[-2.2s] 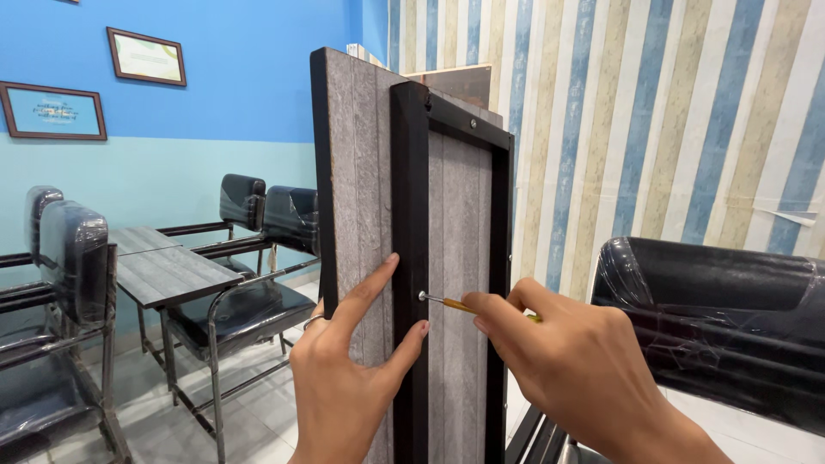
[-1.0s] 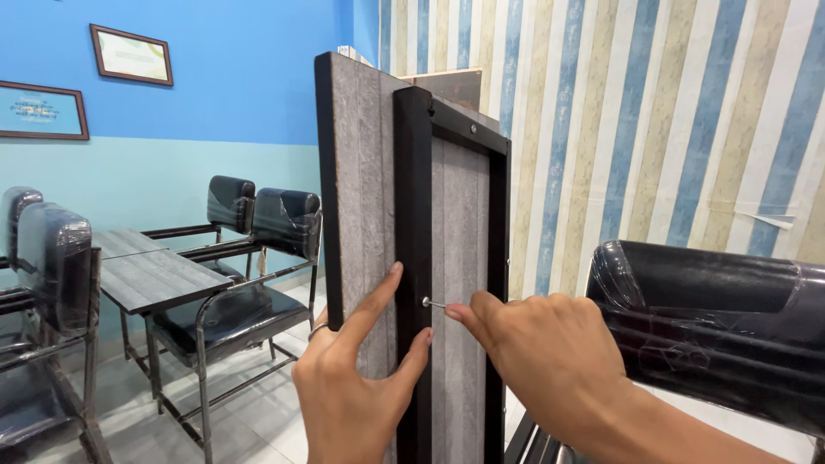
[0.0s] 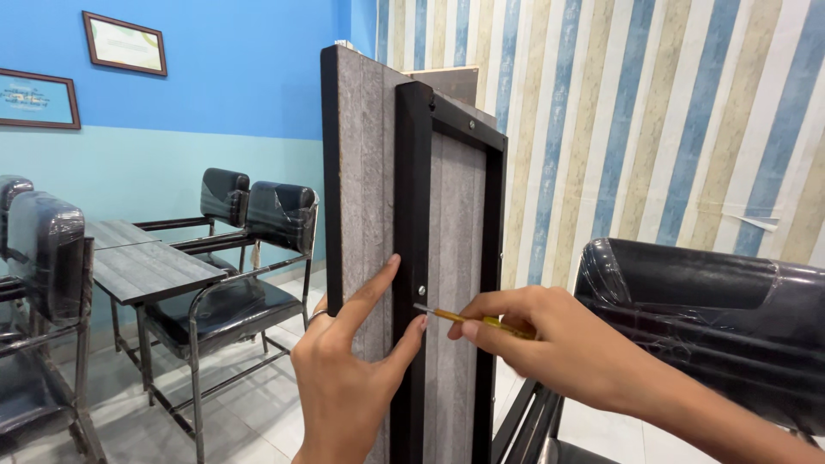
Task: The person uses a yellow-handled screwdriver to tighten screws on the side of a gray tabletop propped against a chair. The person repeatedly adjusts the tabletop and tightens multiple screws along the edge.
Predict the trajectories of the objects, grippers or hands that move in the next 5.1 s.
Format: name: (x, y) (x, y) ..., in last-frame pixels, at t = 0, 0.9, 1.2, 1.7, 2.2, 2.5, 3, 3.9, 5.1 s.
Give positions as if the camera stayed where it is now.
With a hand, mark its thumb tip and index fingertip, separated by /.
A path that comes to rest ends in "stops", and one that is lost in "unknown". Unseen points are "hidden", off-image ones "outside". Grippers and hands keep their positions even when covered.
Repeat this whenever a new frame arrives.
yellow-handled screwdriver: (474, 322) (487, 312) (486, 311) (486, 316) (487, 311) (506, 325) (480, 304) (470, 297) (471, 293)
right hand: (464, 327)/(461, 343) (470, 312)/(486, 350) (469, 312)/(484, 350) (474, 317)/(488, 357) (479, 307)/(485, 345) (480, 302)/(482, 356) (455, 294)/(493, 356) (459, 307)/(514, 325) (455, 303)/(512, 302)

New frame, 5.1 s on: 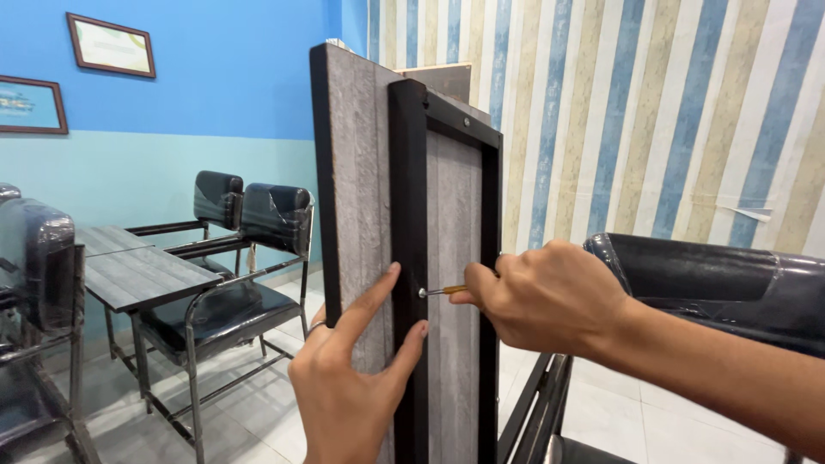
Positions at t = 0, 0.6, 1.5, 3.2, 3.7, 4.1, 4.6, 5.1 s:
yellow-handled screwdriver: (469, 287) (478, 291) (510, 377) (454, 331) (561, 179) (557, 161) (541, 167) (556, 138)
left hand: (419, 328)/(391, 267) (414, 326)/(386, 267) (399, 305)/(372, 281) (393, 310)/(370, 286) (475, 170)/(469, 95) (495, 116)/(484, 143) (503, 101)/(503, 104) (491, 98)/(420, 77)
right hand: (453, 298)/(510, 295) (466, 300)/(495, 316) (490, 390)/(510, 397) (487, 322)/(489, 313) (567, 190)/(569, 190) (536, 154)/(544, 189) (532, 171)/(538, 181) (566, 129)/(547, 145)

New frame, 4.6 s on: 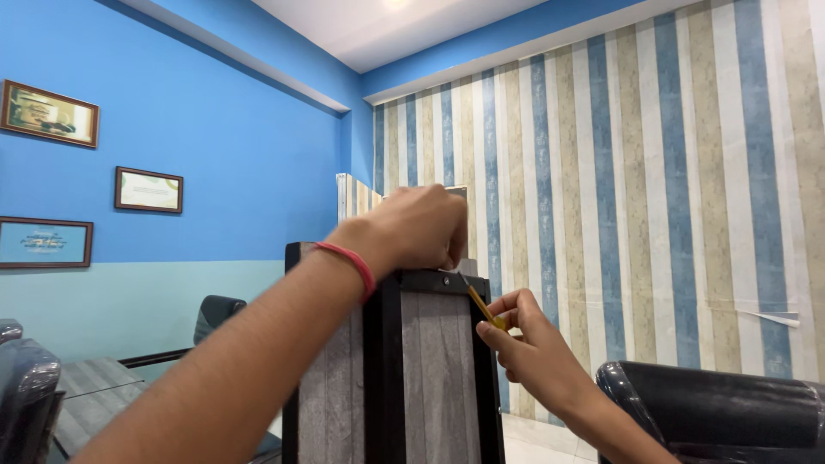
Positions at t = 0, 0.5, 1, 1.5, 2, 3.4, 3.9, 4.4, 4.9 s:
yellow-handled screwdriver: (486, 312) (493, 289) (496, 280) (484, 274) (474, 272) (468, 271) (467, 277) (482, 276) (487, 287)
left hand: (444, 259)/(446, 261) (428, 264)/(378, 239) (423, 279)/(377, 251) (419, 280)/(384, 254) (418, 280)/(388, 252) (415, 284)/(388, 259) (415, 281)/(387, 256) (419, 282)/(392, 259) (426, 284)/(400, 256)
right hand: (475, 318)/(487, 322) (497, 283)/(489, 293) (492, 283)/(485, 277) (479, 290)/(482, 274) (469, 271)/(498, 274) (453, 278)/(496, 291) (453, 279)/(494, 310) (481, 275)/(493, 293) (481, 282)/(488, 313)

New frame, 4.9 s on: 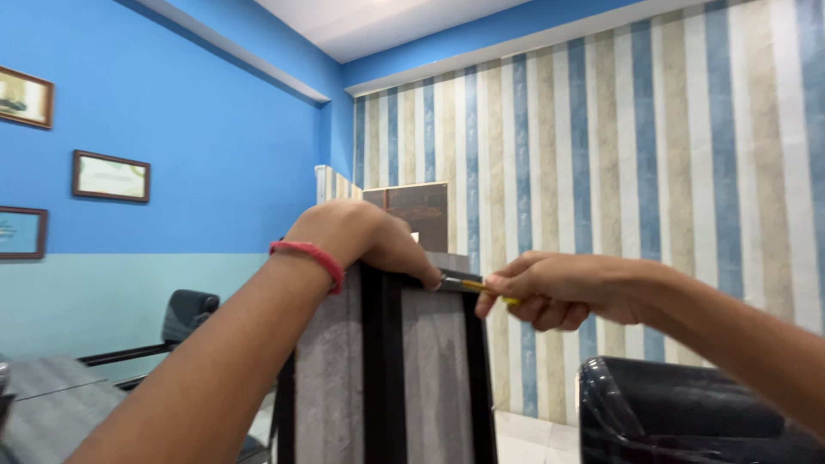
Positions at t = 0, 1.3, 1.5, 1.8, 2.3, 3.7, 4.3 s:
yellow-handled screwdriver: (492, 291) (483, 269) (479, 265) (480, 271) (511, 309) outside outside
left hand: (432, 289)/(399, 258) (430, 287)/(397, 266) (429, 287)/(399, 262) (428, 288)/(395, 268) (429, 284)/(392, 261) (461, 364)/(434, 313) outside
right hand: (487, 286)/(494, 318) (474, 283)/(530, 286) (475, 282)/(532, 272) (472, 277)/(533, 296) (486, 312)/(522, 333) outside outside

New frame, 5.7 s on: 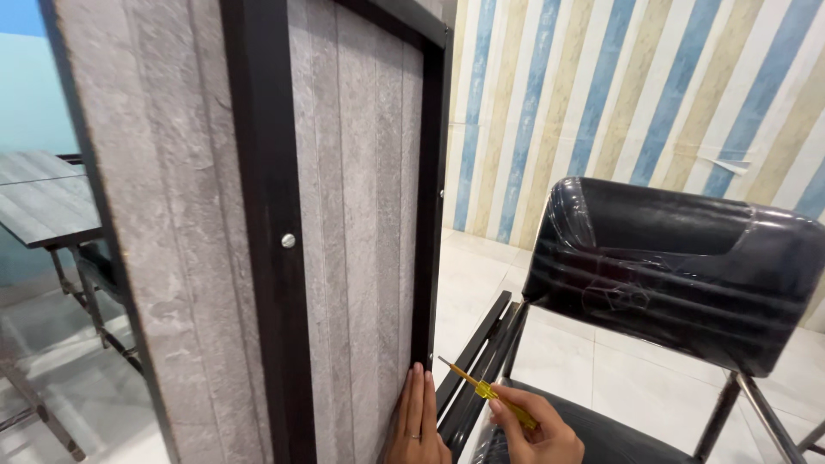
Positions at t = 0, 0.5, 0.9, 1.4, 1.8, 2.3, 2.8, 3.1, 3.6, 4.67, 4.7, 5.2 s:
yellow-handled screwdriver: (489, 392) (486, 382) (472, 374) (468, 361) (462, 361) (458, 363) (456, 366) (456, 366) (457, 361) (470, 378) (470, 378) (475, 372)
left hand: (426, 420)/(427, 374) (418, 426)/(428, 372) (413, 430)/(424, 375) (415, 422)/(422, 373) (416, 427)/(423, 373) (414, 436)/(422, 374) (413, 441)/(423, 369) (413, 439)/(425, 369) (415, 438)/(424, 371) (413, 437)/(424, 378) (412, 437)/(424, 378) (462, 415)/(465, 367)
right hand: (496, 397)/(499, 389) (495, 392)/(496, 379) (467, 385)/(475, 369) (456, 364)/(481, 363) (457, 365)/(480, 363) (447, 361)/(473, 377) (445, 359)/(466, 384) (445, 358)/(465, 394) (445, 361)/(472, 371) (461, 360)/(445, 386) (460, 359)/(450, 388) (475, 340)/(490, 380)

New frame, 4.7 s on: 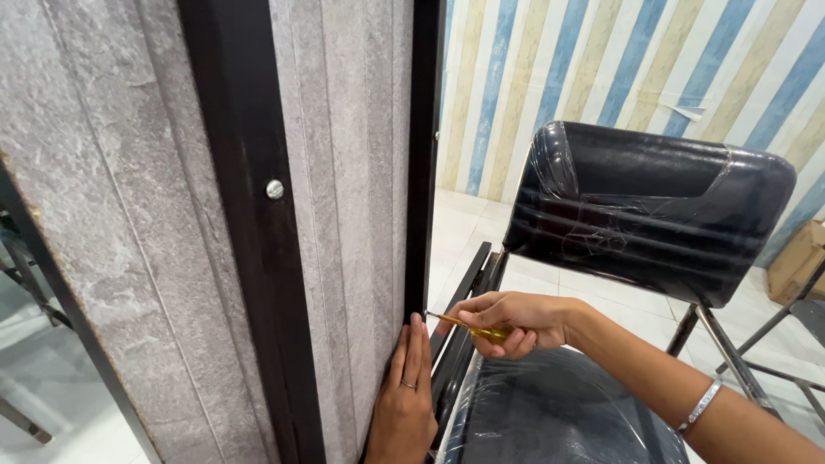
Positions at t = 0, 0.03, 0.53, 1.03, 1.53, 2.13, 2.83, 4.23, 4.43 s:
yellow-handled screwdriver: (470, 327) (471, 327) (475, 321) (496, 329) (500, 330) (498, 335) (498, 335) (494, 342) (487, 342)
left hand: (412, 389)/(422, 331) (412, 388)/(422, 331) (465, 364)/(469, 317) (492, 338)/(504, 323) (492, 339)/(508, 322) (493, 342)/(508, 326) (495, 343)/(508, 324) (492, 349)/(510, 324) (492, 350)/(507, 312)
right hand: (461, 311)/(446, 337) (461, 310)/(451, 339) (471, 290)/(489, 328) (502, 267)/(490, 319) (623, 301)/(529, 313) (501, 450)/(496, 442) outside/(505, 454) (525, 343)/(506, 355) (501, 334)/(500, 362)

